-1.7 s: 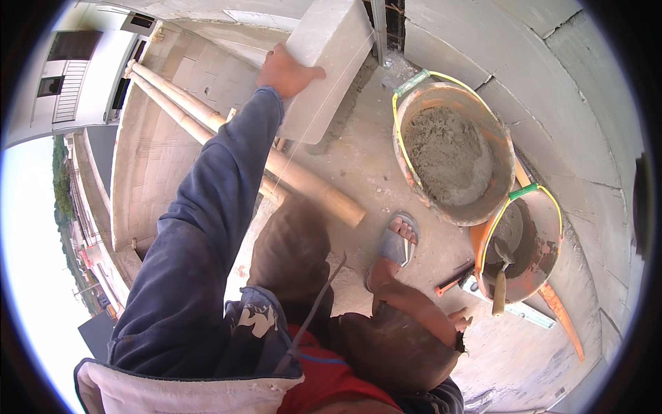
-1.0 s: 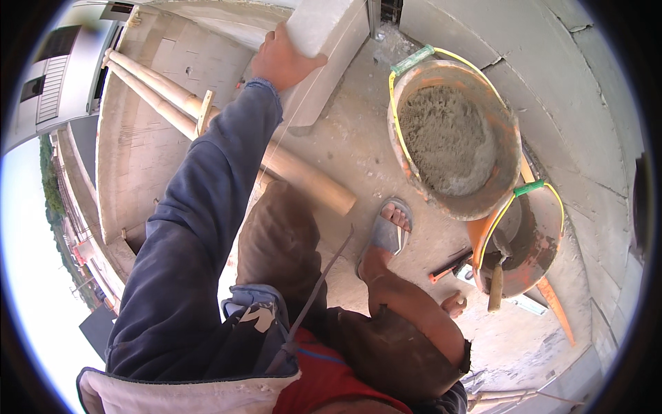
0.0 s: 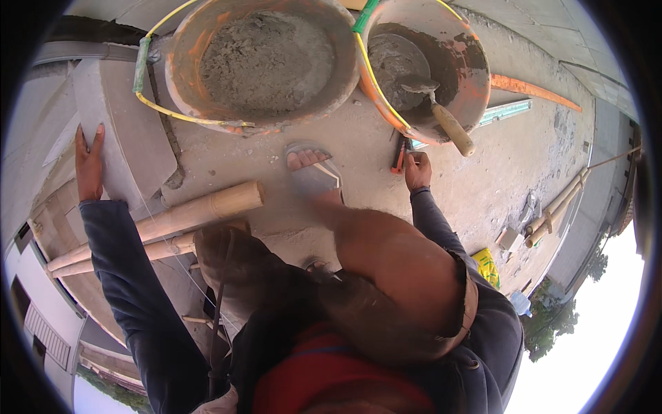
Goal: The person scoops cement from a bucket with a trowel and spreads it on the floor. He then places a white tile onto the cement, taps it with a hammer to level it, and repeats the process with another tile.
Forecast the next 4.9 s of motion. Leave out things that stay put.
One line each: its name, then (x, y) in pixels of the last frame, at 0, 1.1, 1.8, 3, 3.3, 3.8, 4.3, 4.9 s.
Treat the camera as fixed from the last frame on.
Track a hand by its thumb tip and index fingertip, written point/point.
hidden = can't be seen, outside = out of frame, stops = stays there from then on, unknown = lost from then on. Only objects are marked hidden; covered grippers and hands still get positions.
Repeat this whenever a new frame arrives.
light grey concrete block: (124, 124) (123, 127) (130, 128) (130, 109) (122, 117) (122, 114) (121, 116) (126, 113)
hammer with orange and black handle: (399, 153) (411, 134) (436, 159) (379, 203) (184, 167) (82, 111) stops
left hand: (99, 125)/(87, 120) (105, 93)/(89, 93) (115, 82)/(82, 90) (112, 88)/(85, 91) (102, 97)/(89, 89) (103, 92)/(91, 83) (102, 94)/(90, 86) (106, 89)/(93, 84)
right hand: (406, 154)/(410, 157) (408, 131)/(412, 136) (433, 154)/(445, 161) (414, 228)/(417, 222) (328, 165)/(311, 126) (114, 102)/(106, 63) (112, 106)/(112, 72) (107, 109)/(104, 70)

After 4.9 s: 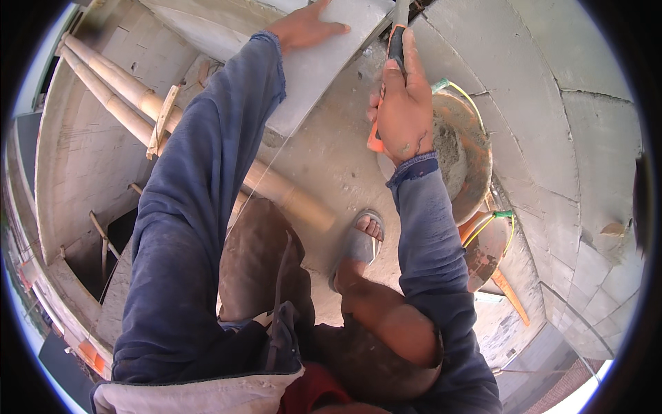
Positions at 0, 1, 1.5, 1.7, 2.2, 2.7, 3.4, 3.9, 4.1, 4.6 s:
hammer with orange and black handle: (395, 50) (403, 49) (385, 55) (388, 56) (381, 62) (378, 64) (392, 58) (405, 48) (411, 42) (403, 51)
left hand: (349, 29)/(332, 3) (346, 26)/outside (332, 47)/(316, 20) (329, 44)/(317, 18) (330, 42)/(318, 15) (330, 42)/(318, 15) (332, 41)/(319, 13) (336, 42)/(322, 13) (336, 43)/(327, 15) (332, 42)/(334, 14)
right hand: (387, 67)/(402, 41) (402, 60)/(403, 38) (386, 68)/(385, 50) (388, 70)/(387, 48) (385, 73)/(385, 50) (382, 73)/(380, 54) (395, 71)/(397, 52) (410, 64)/(411, 47) (418, 58)/(417, 36) (408, 67)/(409, 47)

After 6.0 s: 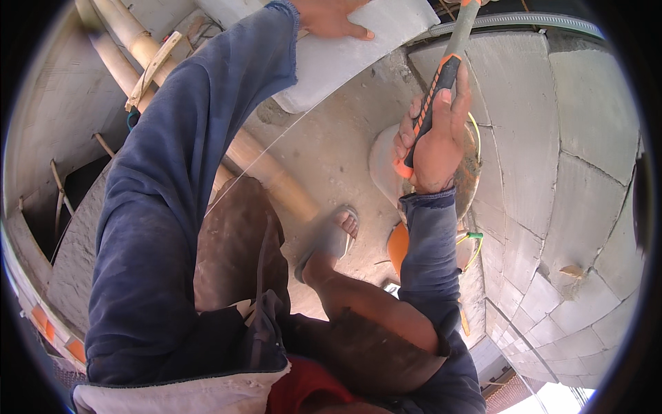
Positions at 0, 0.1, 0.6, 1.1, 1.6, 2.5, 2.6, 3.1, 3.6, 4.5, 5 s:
light grey concrete block: (354, 50) (353, 48) (350, 49) (330, 53) (330, 55) (346, 46) (347, 46) (344, 47) (344, 46) (345, 51) (339, 53)
hammer with orange and black handle: (447, 72) (420, 77) (413, 82) (410, 79) (403, 100) (425, 101) (412, 104) (398, 128) (390, 137) (484, 91) (439, 72)
left hand: (374, 38)/(368, 7) (370, 37)/(366, 6) (370, 36)/(368, 7) (332, 53)/(326, 12) (339, 53)/(333, 12) (310, 74)/(300, 44) (310, 73)/(302, 44) (313, 74)/(309, 44) (309, 74)/(307, 43) (370, 37)/(366, 6) (375, 32)/(387, 7)
right hand: (444, 91)/(450, 68) (421, 89)/(425, 69) (414, 96)/(417, 77) (411, 96)/(413, 73) (406, 122)/(404, 93) (424, 127)/(421, 105) (416, 126)/(414, 107) (398, 155)/(395, 133) (389, 165)/(384, 142) (480, 120)/(477, 88) (434, 96)/(441, 72)

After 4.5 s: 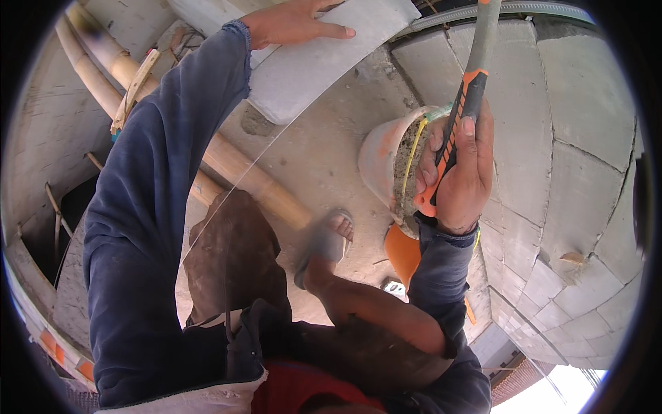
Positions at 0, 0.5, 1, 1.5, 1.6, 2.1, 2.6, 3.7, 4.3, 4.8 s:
light grey concrete block: (326, 54) (321, 56) (313, 59) (306, 57) (304, 55) (301, 58) (295, 64) (318, 56) (318, 51) (323, 53)
hammer with orange and black handle: (473, 88) (425, 69) (422, 90) (422, 69) (400, 70) (396, 86) (389, 94) (396, 86) (394, 83) (392, 95)
left hand: (350, 38)/(344, 5) (355, 32)/(367, 4) (351, 34)/(360, 4) (340, 30)/outside (337, 32)/outside (340, 34)/outside (304, 49)/(305, 15) (316, 47)/(308, 25) (275, 67)/(279, 51) (273, 76)/(279, 54)
right hand: (469, 120)/(465, 84) (420, 95)/(426, 69) (418, 125)/(422, 88) (415, 87)/(422, 57) (397, 88)/(400, 64) (395, 107)/(397, 78) (388, 102)/(399, 72) (400, 113)/(399, 87) (398, 109)/(399, 88) (392, 122)/(400, 98)

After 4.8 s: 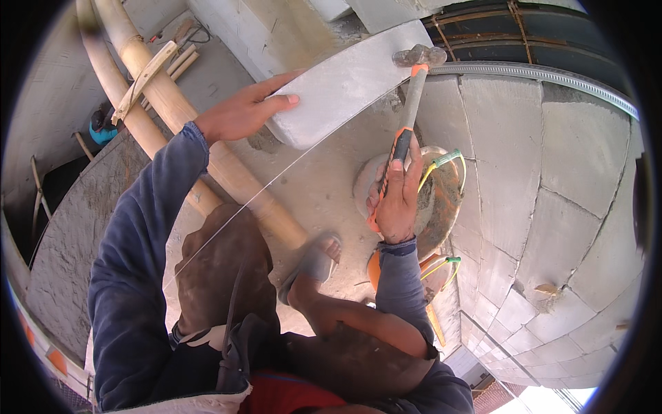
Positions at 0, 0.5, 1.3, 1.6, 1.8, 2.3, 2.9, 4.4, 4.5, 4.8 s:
hammer with orange and black handle: (403, 135) (438, 109) (466, 114) (444, 113) (445, 114) (433, 116) (424, 106) (279, 215) (284, 213) (284, 213)
left hand: (296, 98)/(301, 74) (378, 67)/(392, 39) (378, 67)/(400, 42) (378, 71)/(389, 38) (379, 69)/(391, 36) (361, 83)/(369, 35) (303, 102)/(302, 69) (372, 89)/(372, 85) (372, 92)/(372, 89) (356, 127)/(358, 124)
right hand: (401, 161)/(409, 137) (438, 140)/(449, 112) (453, 138)/(463, 106) (439, 131)/(446, 104) (438, 135)/(445, 108) (428, 138)/(436, 115) (430, 142)/(439, 117) (330, 265)/(345, 255) (330, 267)/(345, 258) (327, 307)/(327, 302)

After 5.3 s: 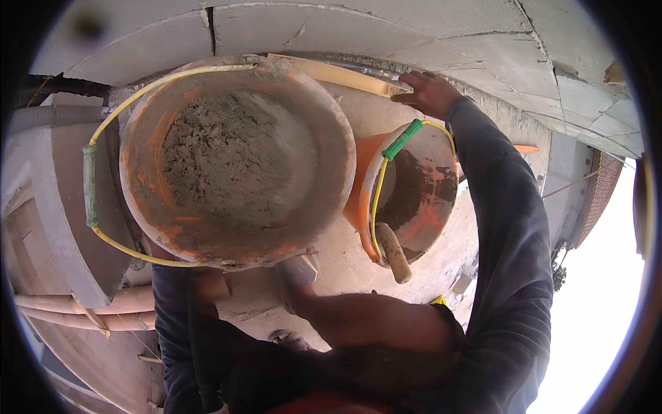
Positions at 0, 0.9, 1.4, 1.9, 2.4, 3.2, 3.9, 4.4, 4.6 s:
light grey concrete block: (74, 212) (74, 212) (74, 212) (74, 212) (74, 212) (74, 212) (92, 193) stops
small wood chip: hidden hidden hidden hidden (140, 295) (32, 206) (47, 106) (47, 104) (44, 110)
left hand: (160, 205)/(163, 195) (149, 201)/(153, 190) (147, 205)/(148, 193) (154, 224)/(151, 212) (144, 301)/(133, 294) (29, 220)/(38, 208) (45, 116)/(53, 112) (46, 117)/(51, 109) (42, 120)/(49, 115)
right hand: (412, 101)/(396, 96) (359, 93)/(344, 81) (352, 88)/(337, 85) (342, 100)/(327, 96) (367, 43)/(362, 31) (54, 206)/(42, 187) (73, 166)/(52, 148) (72, 170)/(51, 151) (70, 173)/(51, 151)

